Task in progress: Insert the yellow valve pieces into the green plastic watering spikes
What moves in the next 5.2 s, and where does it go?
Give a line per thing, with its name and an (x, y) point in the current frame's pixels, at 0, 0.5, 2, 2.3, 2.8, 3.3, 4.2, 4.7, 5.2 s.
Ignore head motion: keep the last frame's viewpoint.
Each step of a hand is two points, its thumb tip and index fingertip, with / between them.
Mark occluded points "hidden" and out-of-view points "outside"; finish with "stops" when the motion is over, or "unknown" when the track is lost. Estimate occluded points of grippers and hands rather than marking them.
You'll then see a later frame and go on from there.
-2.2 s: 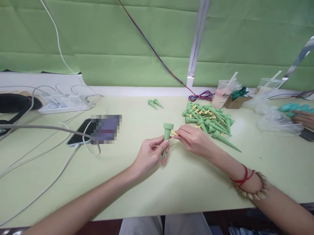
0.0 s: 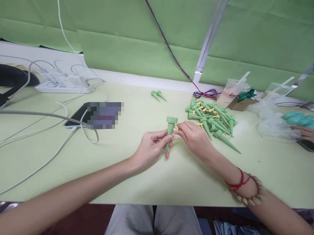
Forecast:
green watering spike: (170, 130) (169, 127) (170, 125) (168, 125) (162, 119) (158, 121) (168, 126) (167, 128) (162, 121)
yellow valve body: (176, 129) (176, 126) (178, 126) (177, 126) (169, 118) (164, 118) (174, 125) (174, 124) (169, 118)
small yellow valve screw: hidden hidden hidden hidden hidden (180, 129) (178, 126) (178, 125) (173, 120)
left hand: (174, 137)/(174, 145) (175, 133)/(173, 143) (171, 134)/(172, 140) (170, 134)/(169, 140) (167, 125)/(168, 129) (163, 123)/(164, 124) (172, 132)/(172, 126) (172, 134)/(175, 132) (166, 126)/(170, 123)
right hand: (175, 131)/(177, 134) (179, 126)/(180, 127) (174, 134)/(171, 132) (173, 132)/(170, 133) (181, 118)/(177, 119) (178, 134)/(180, 129) (175, 128)/(170, 133) (173, 129)/(170, 135) (181, 122)/(179, 115)

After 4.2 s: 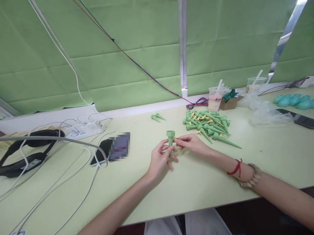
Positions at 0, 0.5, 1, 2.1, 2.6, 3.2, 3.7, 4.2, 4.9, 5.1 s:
yellow valve body: (175, 139) (175, 139) (170, 135) (172, 137) (175, 138) (175, 136) (176, 138) stops
small yellow valve screw: (178, 139) (178, 139) (173, 135) (175, 137) (178, 139) (177, 136) (178, 138) stops
left hand: (174, 145)/(174, 140) (176, 147)/(178, 145) (169, 142)/(172, 139) (170, 143)/(173, 140) (172, 145)/(175, 141) stops
right hand: (176, 141)/(174, 147) (175, 143)/(174, 148) (180, 135)/(177, 130) (177, 139)/(176, 135) (178, 135)/(178, 143) (177, 141)/(176, 135) (177, 141)/(175, 139) (179, 141)/(177, 140) (178, 141)/(181, 147) (179, 140)/(180, 143)

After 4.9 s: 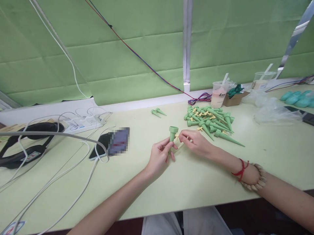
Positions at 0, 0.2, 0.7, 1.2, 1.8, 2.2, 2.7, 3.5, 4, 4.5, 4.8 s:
green watering spike: (172, 136) (170, 136) (172, 136) (172, 136) (170, 135) (194, 116) hidden hidden hidden hidden hidden
green watering spike: (155, 113) (155, 113) (155, 113) (155, 113) (155, 113) (155, 113) (155, 113) (159, 114) (161, 115) (175, 134) (180, 142)
left hand: (174, 142)/(178, 138) (173, 141)/(177, 137) (174, 142)/(177, 137) (173, 143)/(175, 139) (173, 141)/(175, 137) (174, 140)/(175, 135) (164, 129)/(164, 127) (159, 118)/(156, 120) (164, 119)/(161, 119) (179, 136)/(180, 131) (183, 142)/(185, 139)
right hand: (179, 137)/(181, 143) (180, 137)/(180, 140) (180, 133)/(183, 143) (177, 133)/(182, 142) (174, 140)/(174, 139) (196, 111)/(196, 111) (228, 104)/(220, 107) (224, 97)/(219, 96) (199, 146)/(194, 138) (194, 144)/(192, 143) (188, 140)/(186, 138)

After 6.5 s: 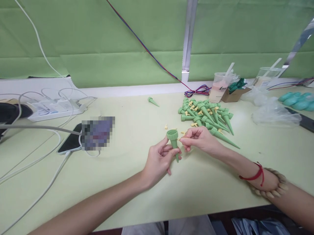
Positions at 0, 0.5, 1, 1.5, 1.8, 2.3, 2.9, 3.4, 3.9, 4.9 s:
green watering spike: (174, 142) (173, 138) (173, 137) (169, 136) (170, 137) (175, 139) (172, 140) (175, 141) (172, 137) (174, 140)
yellow valve body: (181, 140) (181, 134) (180, 139) (175, 133) (177, 136) (182, 141) (179, 135) (178, 137) (177, 133) (179, 137)
left hand: (180, 149)/(179, 137) (179, 143)/(181, 139) (176, 147)/(176, 151) (174, 140)/(177, 138) (176, 142)/(179, 140) (180, 148)/(182, 145) (178, 141)/(181, 146) (183, 145)/(184, 144) (178, 140)/(180, 137) (182, 144)/(181, 143)
right hand: (180, 141)/(188, 144) (183, 136)/(181, 138) (179, 138)/(187, 148) (180, 139)/(176, 134) (179, 138)/(175, 133) (180, 130)/(184, 146) (181, 138)/(179, 134) (179, 133)/(185, 146) (181, 139)/(180, 131) (180, 136)/(187, 145)

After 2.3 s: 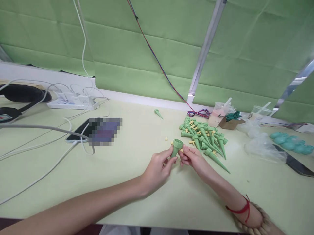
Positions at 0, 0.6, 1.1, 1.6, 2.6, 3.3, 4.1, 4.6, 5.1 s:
yellow valve body: (182, 151) (179, 148) (179, 148) (179, 144) (179, 148) (174, 148) (170, 148) stops
left hand: (178, 158)/(180, 157) (178, 152)/(179, 158) (181, 156)/(182, 156) (178, 151)/(179, 149) (180, 156)/(179, 155) (182, 163)/(182, 159) unknown
right hand: (181, 143)/(182, 158) (180, 150)/(179, 147) (180, 145)/(183, 158) (181, 151)/(180, 144) (180, 148)/(184, 158) (181, 145)/(188, 159) (163, 205)/(164, 171) outside/(173, 189) outside/(188, 177)

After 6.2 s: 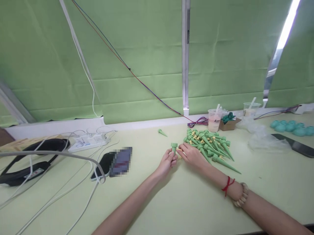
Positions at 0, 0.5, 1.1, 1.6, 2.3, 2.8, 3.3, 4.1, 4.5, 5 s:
green watering spike: (174, 149) (177, 157) (175, 156) (177, 159) (178, 159) (177, 159) (176, 157) (169, 158) (170, 160) (172, 160)
yellow valve body: (179, 151) (179, 154) (179, 158) (181, 159) (182, 159) (181, 160) (181, 158) (173, 155) (174, 158) (175, 158)
small yellow valve screw: hidden hidden hidden hidden hidden hidden hidden hidden (181, 163) (188, 158)
left hand: (176, 150)/(175, 153) (178, 158)/(176, 161) (177, 154)/(175, 161) (179, 159)/(178, 163) (179, 158)/(178, 164) (180, 162)/(178, 164) (178, 159)/(179, 160) (171, 154)/(172, 161) (171, 156)/(173, 163) (173, 156)/(174, 163)
right hand: (178, 151)/(178, 153) (179, 159)/(184, 166) (180, 160)/(178, 156) (181, 155)/(183, 165) (182, 161)/(184, 163) (181, 157)/(185, 169) (178, 160)/(183, 168) (184, 160)/(181, 153) (183, 163)/(181, 162) (187, 154)/(182, 152)

